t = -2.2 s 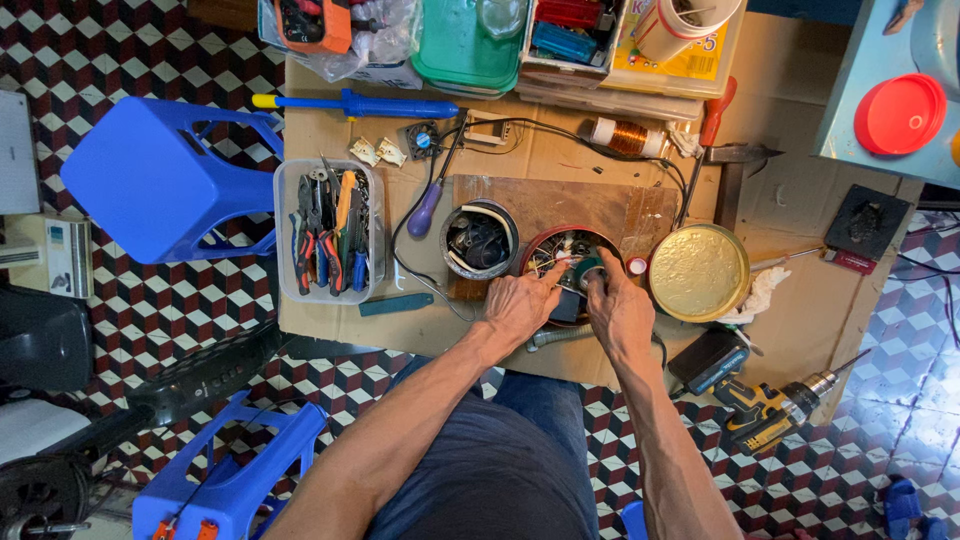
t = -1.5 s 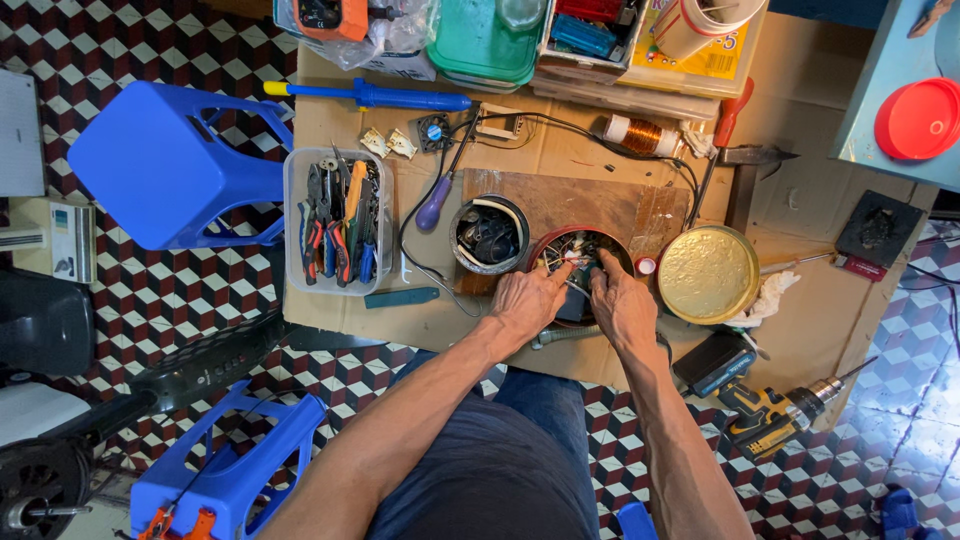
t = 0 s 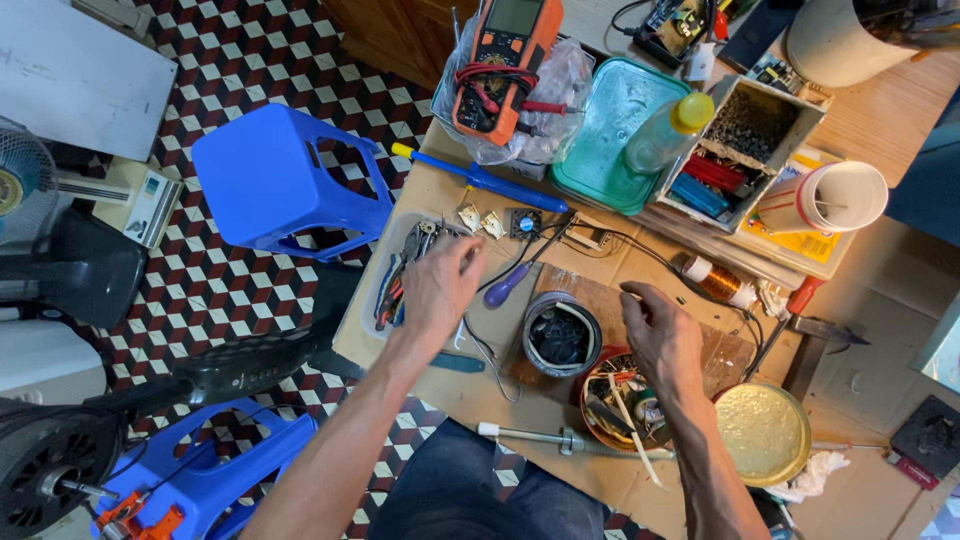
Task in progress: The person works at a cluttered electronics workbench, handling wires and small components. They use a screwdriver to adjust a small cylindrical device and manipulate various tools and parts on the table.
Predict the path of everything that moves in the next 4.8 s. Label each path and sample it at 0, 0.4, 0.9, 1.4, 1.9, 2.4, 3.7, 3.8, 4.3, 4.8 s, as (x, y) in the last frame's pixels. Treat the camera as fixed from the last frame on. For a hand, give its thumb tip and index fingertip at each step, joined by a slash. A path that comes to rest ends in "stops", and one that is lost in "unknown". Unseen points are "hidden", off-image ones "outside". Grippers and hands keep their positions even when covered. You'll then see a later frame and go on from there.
small black cooling fan: (525, 224) (525, 224) (525, 224) (527, 229) (530, 221) (475, 235) (549, 261) (547, 223) (616, 149) (616, 149)
left hand: (482, 258)/(478, 250) (515, 226)/(506, 224) (540, 271)/(521, 260) (538, 246)/(518, 229) (542, 222)/(515, 204) (475, 243)/(459, 224) (526, 268)/(532, 267) (525, 233)/(533, 235) (590, 178)/(570, 163) (653, 293)/(652, 283)
right hand: (627, 299)/(629, 288) (565, 245)/(565, 235) (560, 249)/(567, 240) (640, 294)/(635, 296) (694, 352)/(688, 342) (700, 388)/(694, 373) (597, 264)/(601, 260) (620, 285)/(618, 280) (731, 403)/(714, 404) (687, 310)/(691, 317)

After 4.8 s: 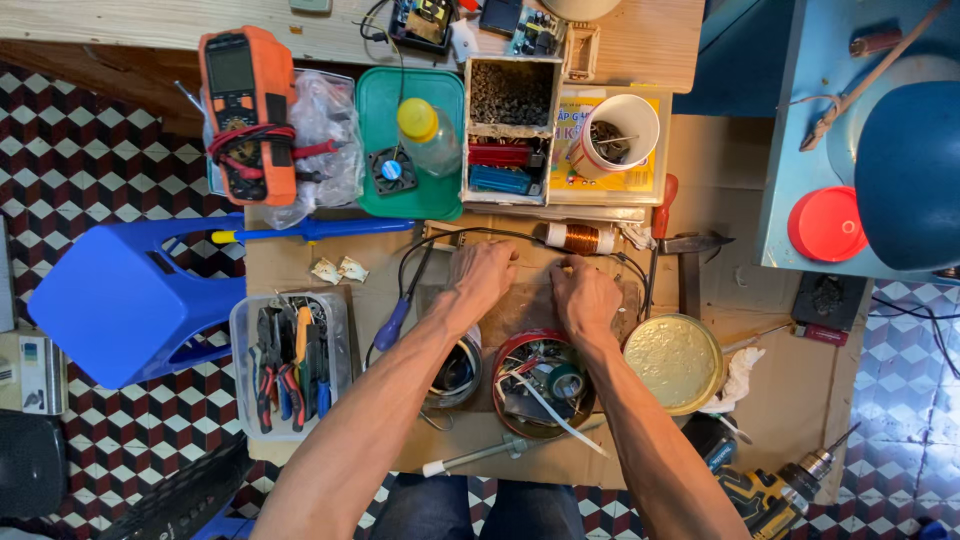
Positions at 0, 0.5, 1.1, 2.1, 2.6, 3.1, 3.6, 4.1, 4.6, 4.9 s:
round gold tin lid: (672, 363) (672, 363) (666, 355) (783, 372) (793, 369) stops
crumpled white rag: (737, 378) (737, 378) (737, 378) (698, 368) (700, 376) (599, 333) (535, 282) stops
thin blue wire piece: hidden hidden hidden hidden hidden hidden hidden (729, 332) (804, 361) (790, 361)
curly white wire piece: hidden hidden hidden hidden hidden hidden hidden (688, 335) (767, 362) (765, 362)
thick dark cable piece: hidden hidden hidden (671, 333) (671, 333) (671, 333) (625, 322) (644, 331) stops
left hand: (517, 267)/(514, 256) (523, 270)/(520, 265) (633, 339)/(629, 335) (635, 352)/(631, 337) (690, 407)/(688, 396) (613, 337)/(618, 318) (539, 311)/(533, 288) (542, 316)/(529, 282) (556, 320)/(539, 277) (556, 320)/(538, 276)
right hand: (557, 266)/(566, 268) (568, 263)/(573, 270) (690, 364)/(691, 354) (842, 388)/(838, 384) (729, 387)/(722, 372) (641, 360)/(626, 338) (658, 332)/(652, 318) (706, 347)/(702, 345) (770, 378)/(765, 375) (782, 378)/(773, 371)

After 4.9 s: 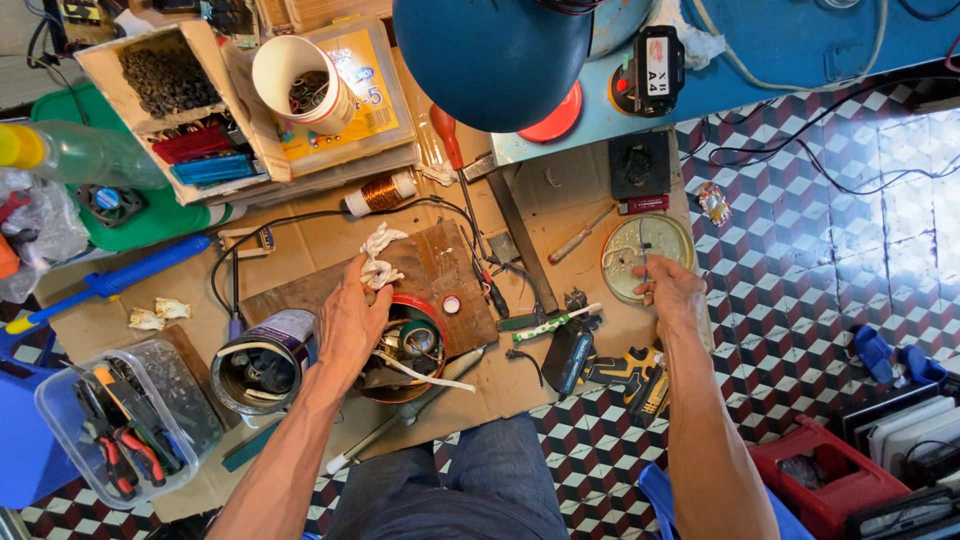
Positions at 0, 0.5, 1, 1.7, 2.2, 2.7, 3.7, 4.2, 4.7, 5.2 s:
crumpled white rag: (378, 256) (378, 246) (398, 224) stops
thin blue wire piece: (643, 245) (618, 257) (458, 279) (621, 232) (631, 250) stops
thick dark cable piece: (518, 272) (518, 272) (518, 272) (518, 272) (502, 264) (637, 233) (654, 224) stops
curved black wire piece: (528, 361) (528, 361) (528, 361) (528, 361) (528, 361) (517, 362) (634, 264) stops
green and white toothbrush: (555, 322) (555, 322) (555, 322) (555, 322) (555, 322) (555, 322) (555, 322) (562, 325) (570, 304) (560, 319)
left hand: (388, 288)/(358, 251) (386, 282)/(335, 237) (443, 287)/(450, 286) (415, 289)/(418, 282) (425, 301)/(426, 296) (498, 366)/(489, 363) (518, 338)/(512, 313) (512, 371)/(517, 332) (503, 358)/(490, 325) (472, 288)/(464, 261)
right hand: (650, 262)/(644, 258) (633, 275)/(626, 266) (478, 295)/(472, 288) (603, 269)/(611, 256) (516, 276)/(522, 276) (630, 241)/(643, 244) (648, 266)/(650, 263) (537, 320)/(541, 311) (523, 325)/(528, 318) (590, 275)/(596, 277)

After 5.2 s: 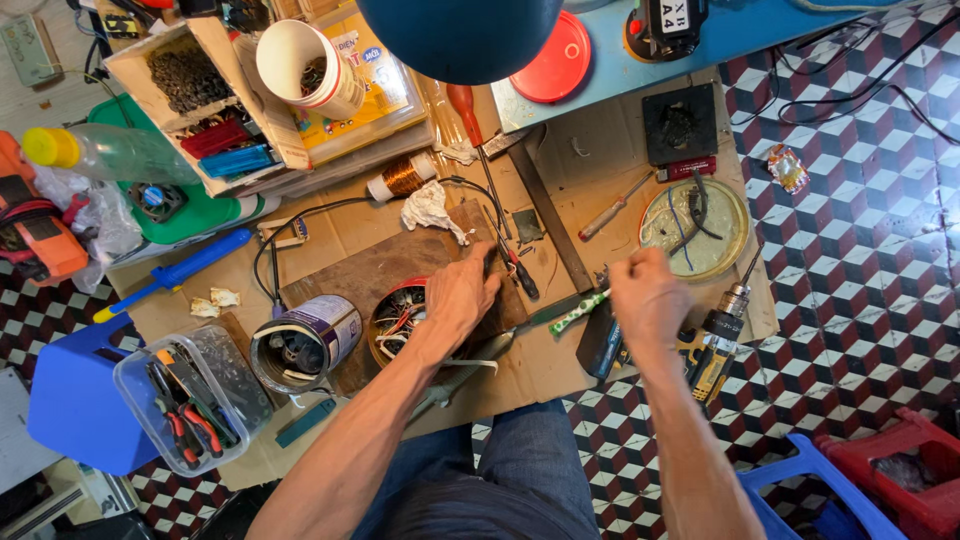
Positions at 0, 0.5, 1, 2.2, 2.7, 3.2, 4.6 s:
crumpled white rag: (430, 210) (430, 210) (430, 210) (480, 178) (344, 232) (335, 245) (335, 245)
purple soldering iron with black cord: (279, 307) (280, 306) hidden (274, 328) stops
copper wire spool: (402, 177) (402, 177) (402, 177) (402, 177) (402, 177) (401, 187) (362, 200)
left hand: (495, 278)/(488, 251) (515, 263)/(504, 252) (314, 257)/(316, 243) (461, 198)/(446, 193) (322, 256)/(312, 241) (391, 211)/(371, 183) (440, 315)/(428, 292)
right hand: (624, 264)/(633, 266) (622, 297)/(637, 280) (620, 300)/(641, 284) (539, 251)/(543, 241) (467, 208)/(473, 195) (448, 187)/(452, 180) (462, 214)/(466, 200)

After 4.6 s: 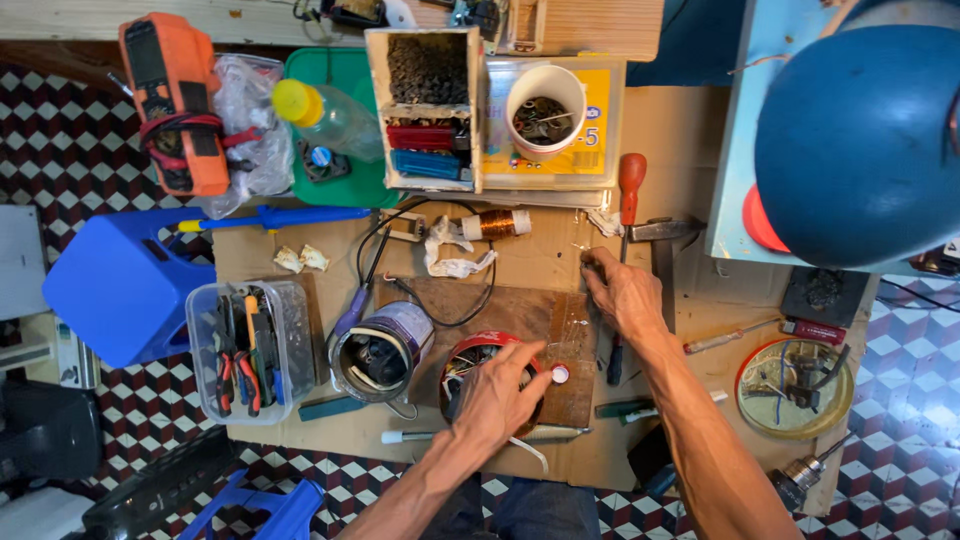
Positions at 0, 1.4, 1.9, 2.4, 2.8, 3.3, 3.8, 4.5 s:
long white strip: (526, 449) (526, 449) (526, 449) (526, 449) (526, 449) (497, 437) (488, 423) (520, 430)
left hand: (548, 374)/(538, 343) (690, 265)/(703, 284) (726, 265)/(749, 272) (733, 276)/(756, 261) (565, 328)/(572, 316) (471, 433)/(478, 441) (446, 455)/(463, 448) (208, 350)/(233, 344)
right hand: (586, 271)/(591, 258) (756, 300)/(710, 295) (784, 280)/(750, 271) (798, 275)/(767, 286) (690, 349)/(676, 349) (574, 459)/(566, 440) (551, 470)/(541, 451) (530, 468)/(524, 449)

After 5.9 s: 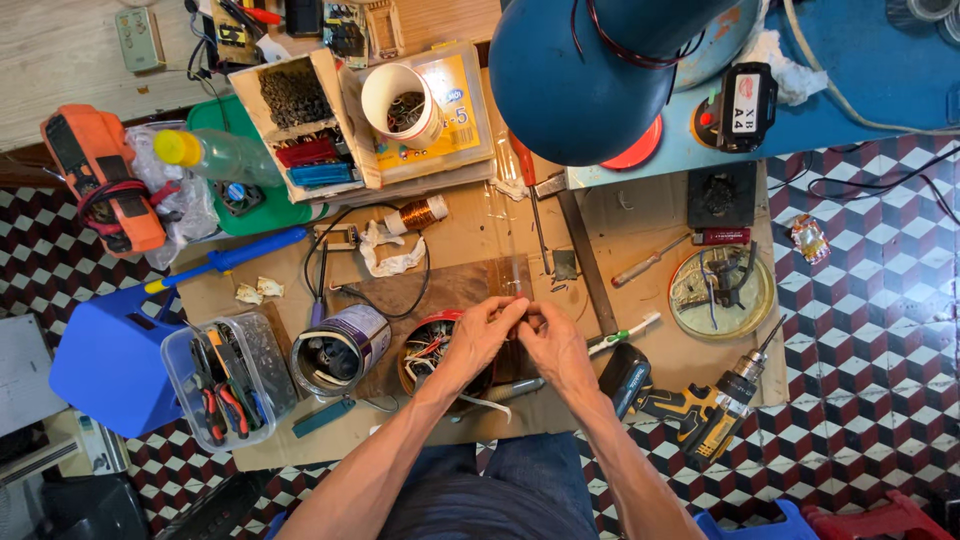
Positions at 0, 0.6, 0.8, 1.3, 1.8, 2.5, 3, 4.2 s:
small black-handled screwdriver: hidden (470, 272) (472, 270) (472, 259) (514, 239) (438, 251) stops
small stained white paper scrap: (510, 189) (510, 189) (510, 189) (510, 189) (510, 189) (500, 212) (622, 200) (710, 282)
left hand: (517, 307)/(514, 308) (473, 254)/(465, 266) (475, 248)/(465, 260) (497, 301)/(494, 304) (473, 331)/(471, 333) (468, 351)/(469, 354) (474, 352)/(475, 356) (513, 348)/(508, 351)
right hand: (522, 323)/(529, 311) (562, 274)/(567, 265) (591, 279)/(591, 274) (527, 312)/(532, 301) (536, 251)/(550, 254) (499, 210)/(509, 210) (622, 211)/(631, 197) (692, 290)/(719, 279)

